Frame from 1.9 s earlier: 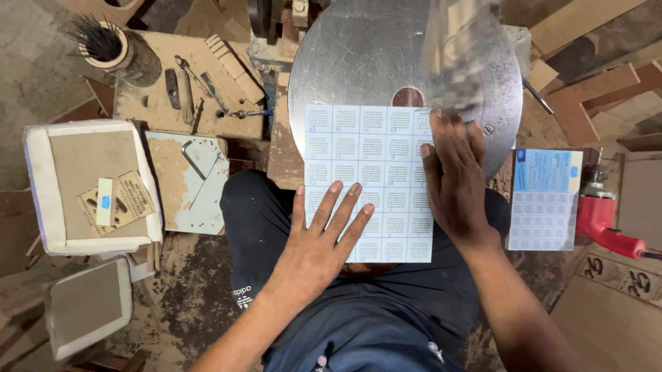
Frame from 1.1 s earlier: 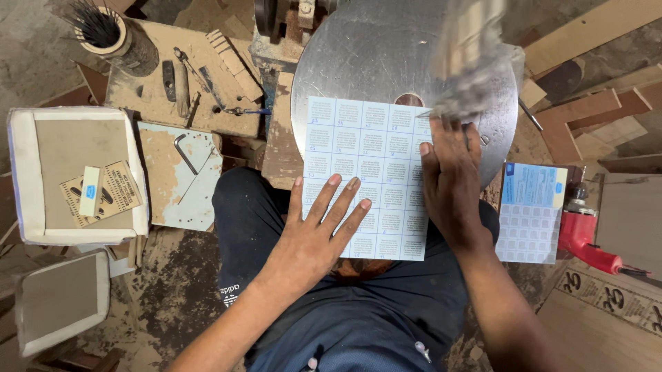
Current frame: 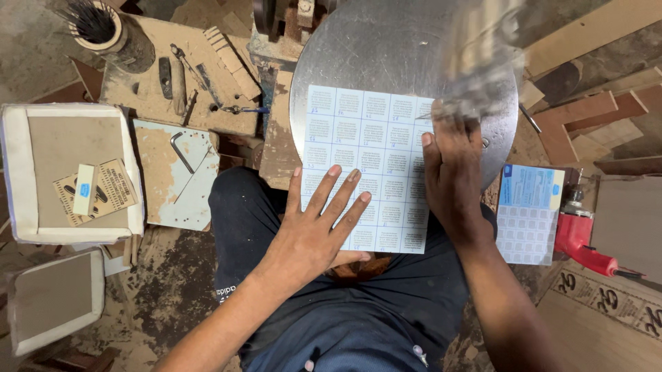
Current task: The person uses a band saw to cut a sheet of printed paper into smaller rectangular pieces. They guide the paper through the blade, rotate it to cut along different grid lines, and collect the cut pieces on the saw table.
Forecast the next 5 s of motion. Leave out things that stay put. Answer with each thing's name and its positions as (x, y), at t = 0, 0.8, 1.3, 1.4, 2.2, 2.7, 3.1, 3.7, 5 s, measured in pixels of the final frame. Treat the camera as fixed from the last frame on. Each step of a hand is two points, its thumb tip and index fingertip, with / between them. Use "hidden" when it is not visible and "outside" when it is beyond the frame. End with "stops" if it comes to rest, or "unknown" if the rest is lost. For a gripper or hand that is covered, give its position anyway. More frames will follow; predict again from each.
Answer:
blue grid-printed sheet: (369, 169) (367, 164) (366, 159) (367, 158) (368, 152) (368, 147) (369, 141) (367, 135) (369, 121)
left hand: (367, 261)/(366, 194) (367, 255)/(365, 187) (366, 251)/(364, 183) (366, 251)/(365, 181) (366, 245)/(365, 175) (364, 241)/(364, 172) (365, 236)/(365, 167) (365, 230)/(365, 160) (365, 216)/(368, 145)
right hand: (430, 139)/(437, 110) (427, 132)/(431, 113) (430, 127)/(438, 97) (428, 130)/(428, 118) (434, 122)/(441, 93) (430, 119)/(432, 97) (432, 110)/(442, 78) (440, 104)/(431, 101) (438, 111)/(456, 72)

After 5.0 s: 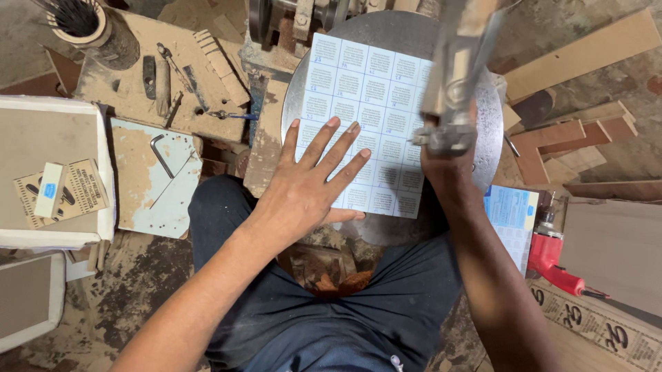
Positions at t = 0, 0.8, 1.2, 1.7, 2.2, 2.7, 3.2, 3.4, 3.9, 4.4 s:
blue grid-printed sheet: (366, 127) (374, 121) (371, 115) (369, 113) (368, 110) (369, 106) (373, 102) (370, 99) (368, 95) (368, 91)
left hand: (360, 221)/(366, 150) (360, 214)/(370, 146) (359, 209)/(369, 141) (359, 207)/(369, 138) (362, 204)/(368, 134) (361, 200)/(368, 131) (362, 198)/(370, 129) (363, 196)/(369, 126) (362, 191)/(366, 120) (361, 189)/(366, 117)
right hand: (431, 122)/(449, 86) (421, 171)/(425, 156) (425, 159)/(429, 127) (424, 151)/(426, 121) (424, 147)/(429, 116) (425, 149)/(431, 122) (424, 144)/(432, 112) (425, 143)/(423, 131) (425, 138)/(429, 108) (423, 130)/(428, 101)

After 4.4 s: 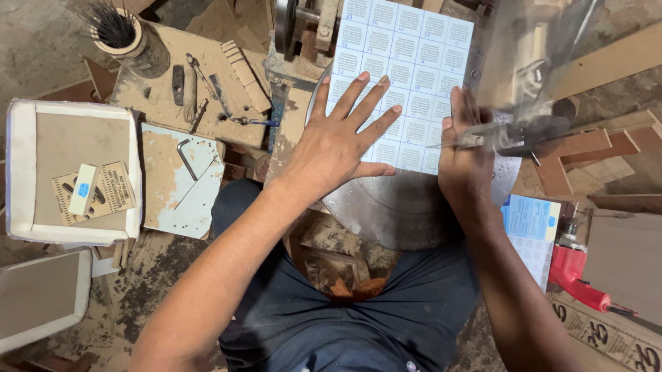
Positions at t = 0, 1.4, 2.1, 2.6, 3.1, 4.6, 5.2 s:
blue grid-printed sheet: (399, 85) (401, 75) (404, 69) (358, 172) (385, 222) (388, 210) (388, 206)
left hand: (390, 179)/(398, 109) (393, 166)/(402, 96) (400, 163)/(409, 92) (350, 256)/(371, 194) (364, 277)/(383, 241) (357, 262)/(384, 224) (362, 257)/(383, 219)
right hand: (451, 124)/(458, 95) (451, 118)/(461, 92) (448, 123)/(463, 92) (494, 227)/(515, 215) (510, 225)/(513, 203) (437, 179)/(445, 148) (434, 176)/(442, 146)

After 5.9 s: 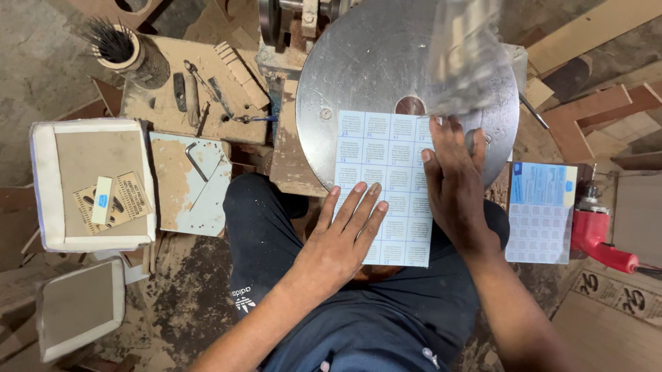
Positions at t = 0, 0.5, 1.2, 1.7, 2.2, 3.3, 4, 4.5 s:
blue grid-printed sheet: (384, 188) (383, 186) (383, 179) (383, 175) (384, 170) (385, 161) (386, 155) (387, 151)
left hand: (361, 241)/(380, 203) (365, 240)/(382, 199) (361, 236)/(379, 194) (361, 230)/(379, 191) (361, 224)/(379, 185) (383, 256)/(379, 179) (390, 246)/(381, 171) (387, 242)/(381, 167)
right hand: (427, 156)/(434, 125) (432, 149)/(435, 123) (431, 143)/(434, 119) (433, 139)/(437, 110) (432, 135)/(433, 114) (433, 127)/(434, 100) (432, 124)/(442, 93) (436, 118)/(443, 92)

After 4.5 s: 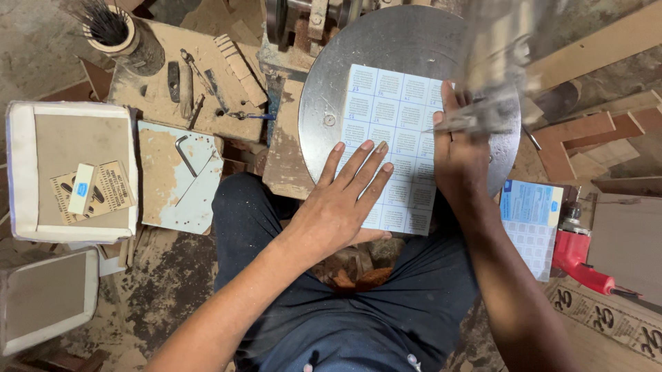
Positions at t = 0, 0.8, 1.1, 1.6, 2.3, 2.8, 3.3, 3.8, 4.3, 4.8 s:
blue grid-printed sheet: (391, 150) (393, 140) (392, 137) (394, 133) (397, 125) (398, 121) (395, 115) (398, 112) (401, 110) (401, 106)
left hand: (386, 241)/(386, 165) (389, 234)/(388, 157) (389, 232)/(389, 153) (390, 226)/(392, 149) (390, 223)/(396, 142) (389, 223)/(396, 137) (392, 209)/(397, 132) (390, 206)/(399, 130) (393, 206)/(399, 127) (392, 200)/(400, 123)
right hand: (440, 121)/(449, 96) (441, 113)/(450, 86) (443, 111)/(451, 84) (441, 112)/(474, 75) (485, 98)/(472, 79) (445, 141)/(450, 114) (437, 160)/(443, 144) (440, 152)/(446, 121) (440, 151)/(443, 128) (442, 147)/(448, 113)

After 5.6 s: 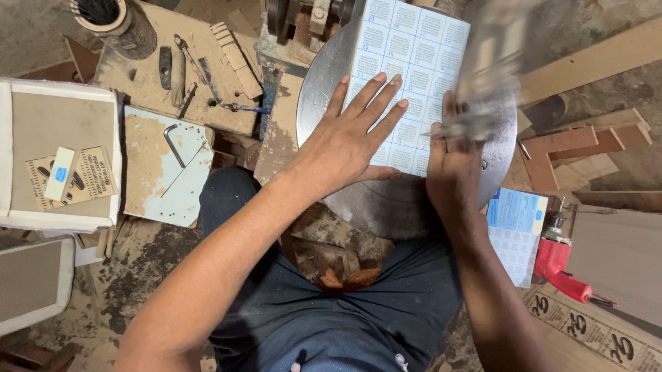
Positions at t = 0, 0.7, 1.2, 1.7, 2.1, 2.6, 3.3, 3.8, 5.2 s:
blue grid-printed sheet: (401, 88) (397, 90) (398, 78) (391, 75) (394, 74) (393, 66) (394, 63) (393, 59) (386, 204)
left hand: (395, 184)/(402, 103) (395, 178)/(403, 102) (390, 176)/(399, 97) (388, 173)/(399, 93) (388, 171)/(400, 92) (389, 167)/(404, 89) (392, 161)/(408, 84) (394, 159)/(412, 81) (372, 277)/(396, 224)
right hand: (438, 133)/(450, 99) (431, 127)/(434, 110) (431, 119)/(441, 98) (427, 111)/(433, 101) (420, 112)/(432, 95) (432, 108)/(428, 95) (430, 111)/(437, 96) (442, 116)/(465, 78) (500, 208)/(509, 195)

